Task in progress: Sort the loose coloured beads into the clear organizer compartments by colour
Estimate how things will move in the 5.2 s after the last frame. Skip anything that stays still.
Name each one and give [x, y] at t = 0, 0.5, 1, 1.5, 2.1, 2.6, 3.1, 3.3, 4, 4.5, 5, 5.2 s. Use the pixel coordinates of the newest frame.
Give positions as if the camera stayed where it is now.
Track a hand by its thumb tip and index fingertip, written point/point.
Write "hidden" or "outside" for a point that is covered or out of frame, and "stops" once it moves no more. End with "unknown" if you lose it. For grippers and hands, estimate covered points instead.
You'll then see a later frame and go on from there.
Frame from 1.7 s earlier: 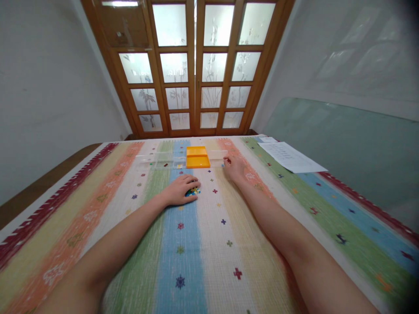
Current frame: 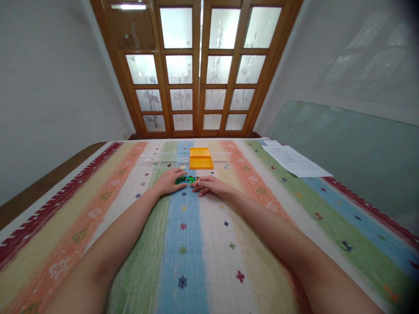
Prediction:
left hand: [187, 185]/[189, 175] [185, 181]/[187, 175] [180, 187]/[187, 175] [181, 183]/[187, 176] [189, 188]/[195, 184] [189, 187]/[196, 182] [189, 185]/[196, 180] [189, 184]/[195, 180] [187, 177]/[189, 176] [154, 163]/[155, 161] [149, 164]/[148, 158] [160, 167]/[163, 165]
right hand: [196, 184]/[195, 188] [203, 174]/[202, 176] [205, 174]/[204, 176] [207, 179]/[206, 179] [208, 177]/[207, 178] [212, 173]/[208, 174] [228, 164]/[225, 160] [227, 165]/[223, 161] [217, 170]/[213, 166] [213, 172]/[209, 169] stops

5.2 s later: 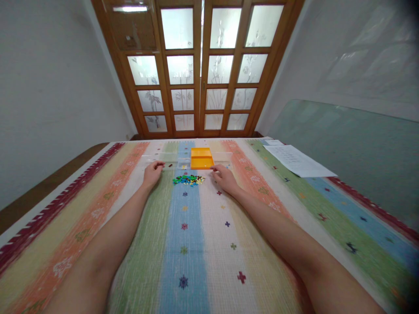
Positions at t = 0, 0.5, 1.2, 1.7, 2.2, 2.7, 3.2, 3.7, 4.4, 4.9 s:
left hand: [161, 168]/[165, 165] [173, 181]/[176, 180] [171, 171]/[171, 169] [156, 164]/[156, 161] [154, 164]/[155, 161] [169, 170]/[171, 169] [178, 178]/[179, 178] [172, 171]/[173, 169] [170, 169]/[173, 165] [192, 186]/[197, 182]
right hand: [214, 173]/[210, 170] [213, 174]/[210, 170] [213, 174]/[209, 171] [212, 175]/[208, 172] [212, 175]/[208, 172] [212, 175]/[207, 172] [212, 176]/[207, 172] [209, 177]/[205, 174] [201, 185]/[196, 180] [202, 184]/[197, 179]

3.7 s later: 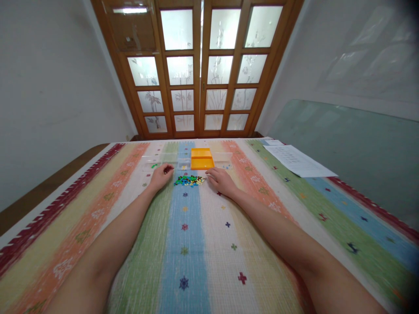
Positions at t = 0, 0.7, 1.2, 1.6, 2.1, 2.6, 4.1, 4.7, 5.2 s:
left hand: [173, 171]/[173, 170] [170, 169]/[173, 166] [192, 186]/[198, 183] [192, 184]/[197, 183] [191, 185]/[197, 183] [182, 174]/[185, 173] [165, 168]/[165, 167] [154, 166]/[156, 161] [168, 169]/[171, 166]
right hand: [209, 178]/[205, 175] [201, 186]/[197, 181] stops

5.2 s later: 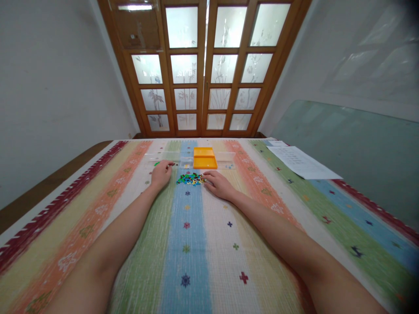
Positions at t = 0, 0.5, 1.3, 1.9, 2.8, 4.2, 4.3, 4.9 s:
left hand: [170, 167]/[174, 164] [194, 181]/[197, 174] [192, 175]/[197, 174] [172, 163]/[179, 163] [169, 162]/[173, 161] [186, 174]/[190, 171] stops
right hand: [205, 184]/[200, 179] [205, 184]/[200, 179] [205, 184]/[200, 179] [208, 181]/[205, 180] [209, 179]/[207, 180] [216, 169]/[212, 161] [215, 170]/[212, 161] [211, 173]/[206, 173]

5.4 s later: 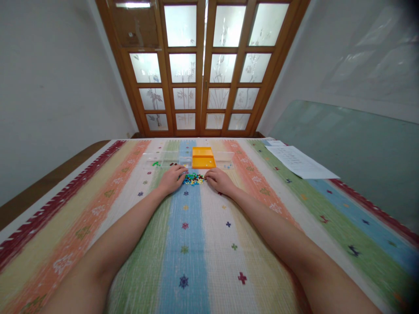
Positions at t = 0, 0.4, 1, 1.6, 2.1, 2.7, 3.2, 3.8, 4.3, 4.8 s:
left hand: [186, 174]/[190, 172] [186, 174]/[190, 173] [186, 179]/[191, 179] [186, 179]/[189, 180] [189, 180]/[194, 180] [193, 183]/[198, 182] [193, 183]/[197, 182] [195, 185]/[195, 184] [195, 182]/[195, 183] [194, 181]/[195, 181]
right hand: [207, 178]/[204, 180] [207, 178]/[204, 179] [207, 178]/[204, 179] [210, 174]/[205, 172] [210, 171]/[208, 162] [208, 175]/[204, 169] [205, 180]/[201, 177] [202, 185]/[197, 180] stops

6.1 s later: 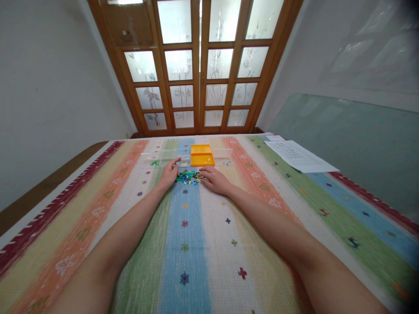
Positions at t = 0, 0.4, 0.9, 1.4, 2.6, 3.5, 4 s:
left hand: [179, 166]/[181, 159] [181, 169]/[185, 167] [187, 178]/[189, 178] [189, 177]/[191, 177] [182, 169]/[182, 168] [181, 166]/[183, 159] [179, 166]/[182, 163]

